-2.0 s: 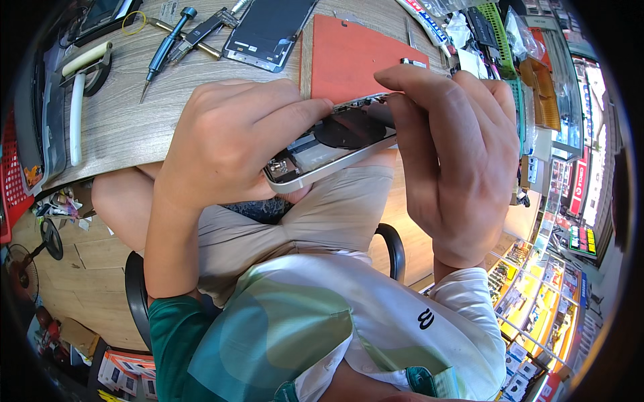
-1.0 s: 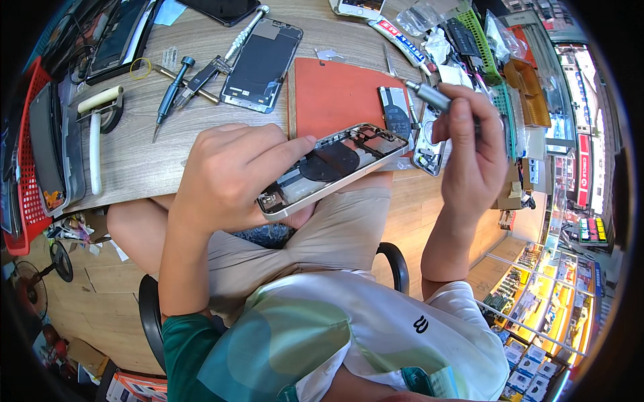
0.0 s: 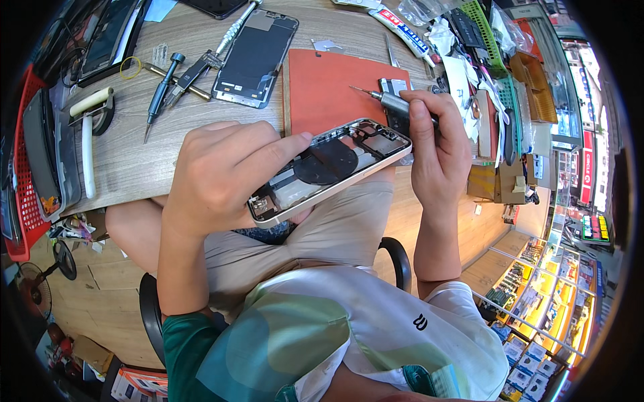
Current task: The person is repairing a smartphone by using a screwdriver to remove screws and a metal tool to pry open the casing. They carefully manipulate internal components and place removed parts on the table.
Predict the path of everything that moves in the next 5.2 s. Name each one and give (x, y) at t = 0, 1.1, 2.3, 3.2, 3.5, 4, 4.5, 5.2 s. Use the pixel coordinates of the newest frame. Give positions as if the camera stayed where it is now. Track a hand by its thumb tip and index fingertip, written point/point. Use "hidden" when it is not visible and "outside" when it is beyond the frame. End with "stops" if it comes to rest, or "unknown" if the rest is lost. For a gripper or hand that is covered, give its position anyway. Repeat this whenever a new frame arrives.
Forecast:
gray precision screwdriver: (401, 107) (398, 104) (419, 88) stops
metal tweezers: (391, 51) (391, 51) hidden (433, 20) (500, 63) (414, 73) (407, 70) (424, 80)
left hand: (302, 204)/(299, 139) (302, 205)/(300, 139) (278, 179)/(308, 133) (284, 184)/(310, 133) (290, 198)/(298, 138) (300, 202)/(296, 139) (285, 189)/(305, 137) (306, 209)/(300, 138)
right hand: (412, 105)/(406, 96) (411, 102)/(404, 95) (377, 48)/(391, 40) (446, 22)/(442, 1) (468, 42)/(438, 25) (371, 70)/(370, 73) (367, 72)/(366, 75) (383, 86)/(377, 89)

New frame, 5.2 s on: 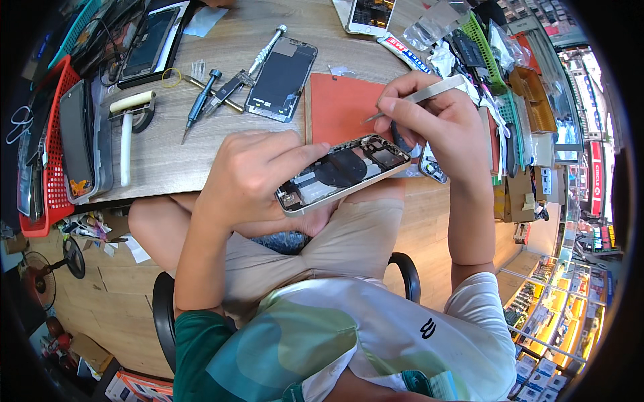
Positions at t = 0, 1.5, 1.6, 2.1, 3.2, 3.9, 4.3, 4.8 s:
opened white smartphone chassis: (343, 173) (343, 180) (342, 180) (346, 174) (320, 165) (321, 168) (325, 171) (339, 170)
gray precision screwdriver: (421, 107) (421, 107) (421, 107) (421, 107) (421, 107) (437, 104) (430, 106) (464, 98)
metal tweezers: (418, 96) (363, 106) (362, 106) (421, 61) (410, 74) stops
left hand: (323, 210)/(320, 148) (323, 201)/(322, 151) (323, 200)/(322, 150) (322, 200)/(326, 146) (292, 171)/(317, 139) (292, 174)/(316, 140) (296, 180)/(316, 144) (313, 196)/(319, 147)
right hand: (387, 104)/(383, 107) (344, 124)/(351, 139) (343, 124)/(351, 138) (399, 66)/(399, 55) (430, 119)/(431, 102) (427, 109)/(432, 97) (425, 113)/(431, 99) (486, 103)/(478, 93)

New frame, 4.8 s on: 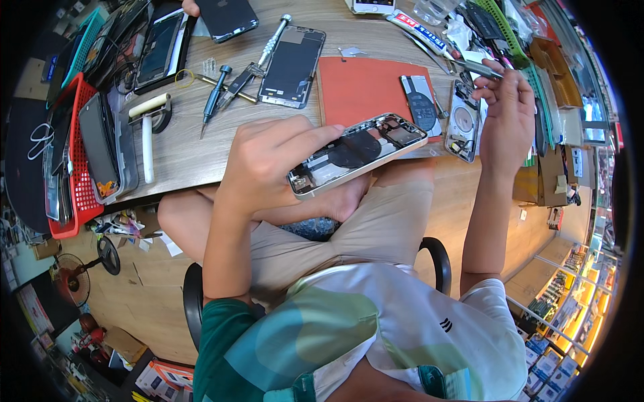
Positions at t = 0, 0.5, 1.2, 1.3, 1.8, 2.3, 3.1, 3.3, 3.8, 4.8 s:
gray precision screwdriver: (483, 70) (445, 138) (388, 145) (386, 144) (383, 141) (383, 141) (368, 142) (373, 149) (365, 147) (374, 145)
left hand: (333, 181)/(334, 131) (340, 191)/(334, 130) (344, 193)/(335, 131) (343, 187)/(336, 131) (341, 187)/(337, 132) (340, 192)/(338, 132) (338, 193)/(336, 132) (337, 190)/(335, 131) (340, 184)/(338, 130) unknown
right hand: (507, 75)/(498, 66) (432, 150)/(459, 129) (384, 146)/(391, 126) (383, 145)/(389, 125) (380, 143)/(385, 124) (380, 144)/(385, 125) (376, 154)/(373, 132) (377, 154)/(372, 128) (389, 139)/(370, 121) (389, 159)/(379, 124)

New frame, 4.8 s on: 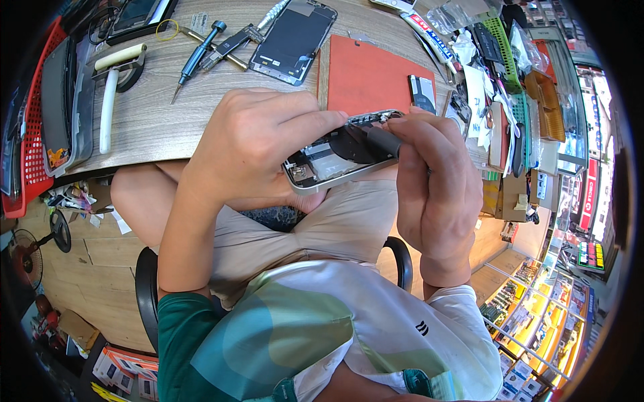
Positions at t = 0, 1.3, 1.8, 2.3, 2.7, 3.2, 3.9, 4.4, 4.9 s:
right hand: (391, 158)/(398, 121) (399, 153)/(398, 123) (396, 151)/(393, 118) (385, 146)/(386, 119) (384, 144)/(387, 121) (397, 142)/(391, 126) unknown

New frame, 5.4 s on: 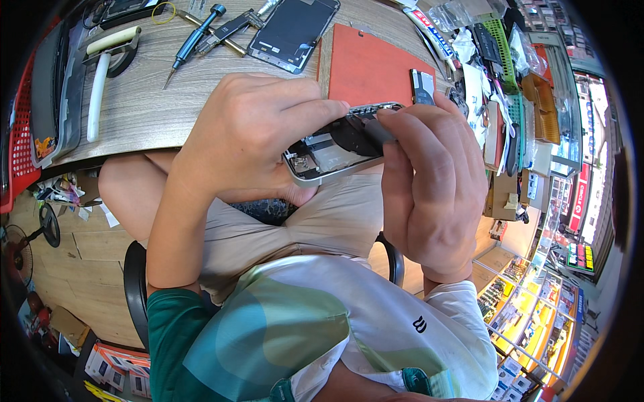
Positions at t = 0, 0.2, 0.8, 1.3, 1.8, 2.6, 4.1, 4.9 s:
opened white smartphone chassis: (349, 141) (350, 141) (351, 140) (352, 139) (354, 142) (353, 142) (351, 149) (370, 168)
gray precision screwdriver: (382, 135) (387, 137) (389, 134) (395, 132) (388, 133) (391, 134) (384, 144) (405, 169)
left hand: (328, 174)/(345, 107) (328, 175)/(346, 108) (326, 169)/(344, 107) (328, 168)/(346, 108) (330, 173)/(343, 107) (327, 176)/(342, 106) (327, 179)/(347, 109) (335, 173)/(365, 121)
right hand: (389, 142)/(390, 116) (390, 139)/(390, 114) (392, 136)/(393, 114) (395, 135)/(397, 112) (401, 130)/(396, 110) (390, 137)/(403, 108) (382, 157)/(400, 128) (394, 176)/(426, 159)

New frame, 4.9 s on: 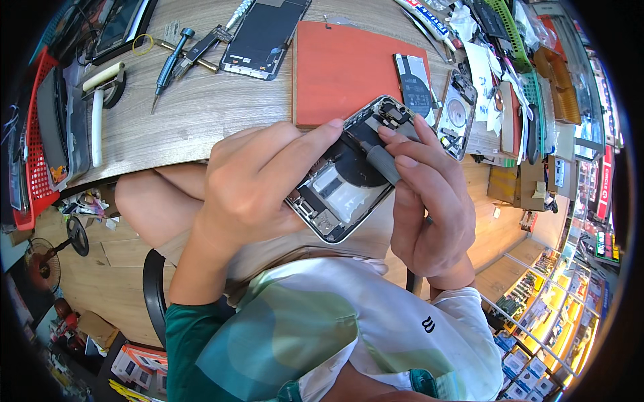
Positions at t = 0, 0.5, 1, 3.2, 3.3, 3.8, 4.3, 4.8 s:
opened white smartphone chassis: (354, 169) (358, 170) (367, 171) (357, 173) (357, 174) (362, 168) (349, 165) (339, 177)
gray precision screwdriver: (387, 167) (393, 169) (391, 176) (405, 161) (406, 162) (401, 154) (468, 87) (397, 79)
left hand: (321, 176)/(339, 119) (329, 179)/(342, 123) (339, 198)/(344, 129) (350, 187)/(337, 113) (353, 180)/(337, 105) (350, 175)/(349, 117) (328, 177)/(331, 123) (319, 183)/(325, 126)
right hand: (381, 175)/(405, 154) (384, 176)/(412, 157) (390, 192)/(404, 170) (405, 163)/(413, 141) (407, 162)/(413, 141) (406, 151)/(420, 136) (403, 143)/(402, 119) (358, 150)/(357, 135)

